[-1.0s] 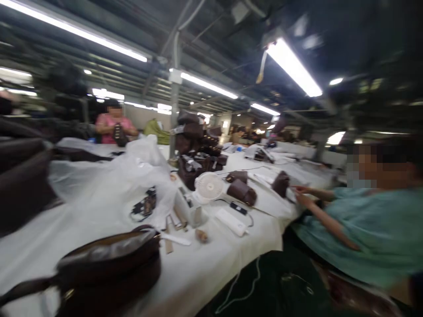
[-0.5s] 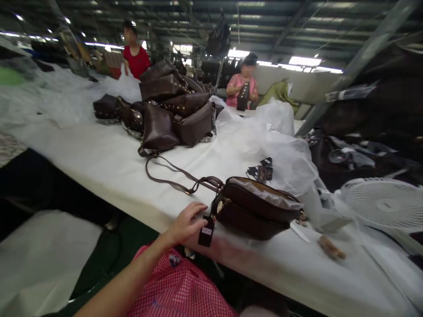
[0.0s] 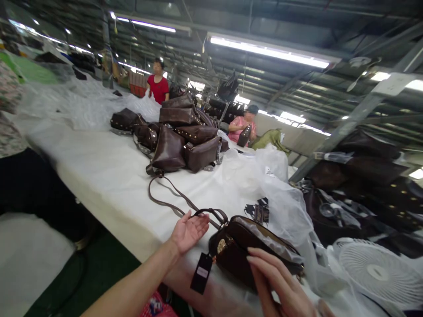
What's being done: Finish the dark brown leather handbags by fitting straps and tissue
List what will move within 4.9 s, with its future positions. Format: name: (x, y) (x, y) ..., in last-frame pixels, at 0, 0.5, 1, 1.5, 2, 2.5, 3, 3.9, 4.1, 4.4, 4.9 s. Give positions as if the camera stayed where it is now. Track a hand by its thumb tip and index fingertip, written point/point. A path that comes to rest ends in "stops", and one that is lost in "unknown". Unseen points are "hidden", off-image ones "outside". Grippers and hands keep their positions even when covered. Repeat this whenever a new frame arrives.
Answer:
dark brown leather handbag with strap and tag: (251, 254) (250, 262) (244, 258) (248, 254) (251, 255) (249, 256) (252, 259) (252, 254) (253, 256) (252, 258) (252, 247)
left hand: (194, 212)/(203, 215) (182, 187)/(184, 189) (190, 174)/(192, 181) (185, 172)/(186, 177) (211, 227)/(213, 227) (250, 243)/(255, 240) (200, 221)/(194, 229) (253, 191)/(259, 194) (263, 199)/(267, 200) (249, 196)/(250, 194) (277, 188)/(272, 186)
right hand: (251, 262)/(241, 251) (214, 217)/(212, 213) (208, 212)/(209, 220) (219, 214)/(220, 220) (291, 268)/(285, 232) (293, 268)/(280, 254) (284, 260)/(280, 253) (264, 188)/(267, 169) (274, 168)/(272, 164) (372, 139)/(383, 139) (348, 226)/(343, 229)

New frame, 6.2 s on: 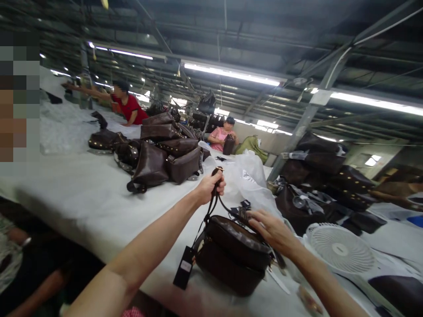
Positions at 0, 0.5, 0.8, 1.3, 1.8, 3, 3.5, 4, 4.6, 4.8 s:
dark brown leather handbag with strap and tag: (233, 255) (238, 250) (237, 252) (231, 247) (227, 248) (242, 252) (242, 251) (234, 248) (231, 248) (230, 248)
left hand: (224, 169)/(222, 181) (244, 192)/(234, 197) (224, 177)/(220, 188) (240, 194)/(235, 202) (235, 203)/(228, 205) (233, 181)/(229, 189) (215, 178)/(217, 183) (217, 179)/(213, 185) (241, 204)/(237, 212) (241, 206)/(232, 213)
right hand: (249, 214)/(244, 211) (236, 172)/(237, 174) (234, 216)/(232, 212) (255, 200)/(256, 204) (250, 186)/(255, 188) (238, 210)/(238, 213) (274, 213)/(272, 219) (259, 227)/(264, 239) (241, 201)/(245, 211) (242, 200)/(247, 210)

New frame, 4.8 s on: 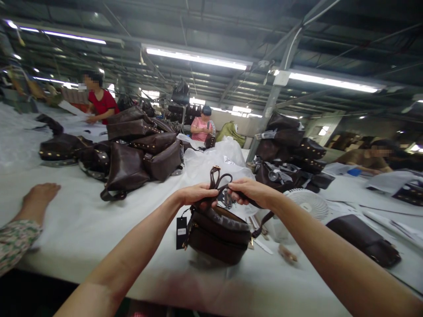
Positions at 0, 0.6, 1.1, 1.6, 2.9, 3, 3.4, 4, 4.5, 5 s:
dark brown leather handbag with strap and tag: (218, 234) (218, 235) (220, 238) (222, 232) (212, 227) (211, 228) (211, 230) (212, 230) (211, 230) (211, 233)
white paper strap tie: (264, 247) (264, 247) (264, 247) (264, 247) (264, 247) (255, 239) (250, 235) (247, 237) (242, 232) (265, 228)
left hand: (223, 193)/(216, 201) (224, 209)/(218, 208) (216, 205)/(220, 200) (212, 192)/(204, 198) (196, 188)/(190, 194) stops
right hand: (224, 186)/(229, 195) (225, 207)/(213, 183) (220, 187)/(221, 188) (240, 188)/(240, 174) (259, 244)/(251, 237) (259, 244)/(253, 243) (252, 240)/(254, 244) (248, 231)/(247, 233) (236, 231)/(234, 230) (258, 227)/(262, 235)

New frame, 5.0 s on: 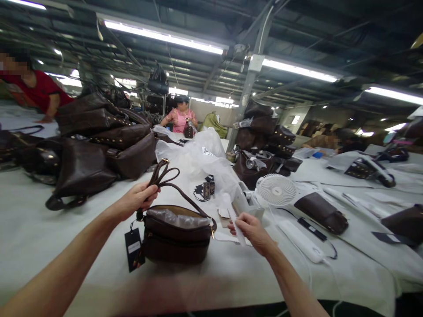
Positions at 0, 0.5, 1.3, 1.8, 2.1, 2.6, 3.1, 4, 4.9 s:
dark brown leather handbag with strap and tag: (177, 235) (170, 242) (159, 249) (164, 245) (166, 247) (169, 244) (170, 242) (175, 241) (178, 240)
white paper strap tie: (235, 220) (204, 228) (161, 220) (170, 220) (167, 205) (170, 199) (170, 198) (177, 202) (176, 179)
left hand: (162, 188)/(156, 194) (158, 189)/(156, 194) (171, 199)/(181, 187) (176, 189)/(182, 187) (177, 184)/(174, 196) (182, 188)/(184, 200) (182, 194)/(188, 203) (185, 199)/(189, 208) (190, 193)/(186, 202)
right hand: (231, 219)/(235, 226) (213, 233)/(218, 229) (163, 203)/(172, 201) (166, 199)/(174, 197) (169, 201)/(180, 196) (178, 192)/(180, 197) (173, 195)/(185, 185) (182, 193)/(185, 193) (186, 167)/(185, 171)

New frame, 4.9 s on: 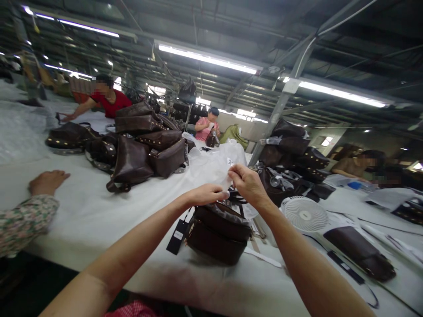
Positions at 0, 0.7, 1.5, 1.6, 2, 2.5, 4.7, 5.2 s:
dark brown leather handbag with strap and tag: (218, 234) (221, 233) (232, 223) (232, 224) (233, 224) (232, 226) (228, 232) (229, 230)
white paper strap tie: (228, 182) (227, 180) (233, 193) (234, 194) (235, 197) (231, 204) hidden hidden
left hand: (231, 196)/(224, 203) (231, 198)/(223, 206) (221, 234)/(222, 237) (222, 233)/(223, 237) (226, 235)/(226, 241) (228, 231)/(223, 240) (219, 238)/(221, 240) (224, 238)/(226, 232)
right hand: (230, 173)/(228, 177) (226, 200)/(228, 194) (235, 208)/(241, 212) (235, 208)/(243, 212) (239, 209)/(244, 211) (236, 216)/(230, 221) (238, 227)/(233, 231) (249, 216)/(240, 209)

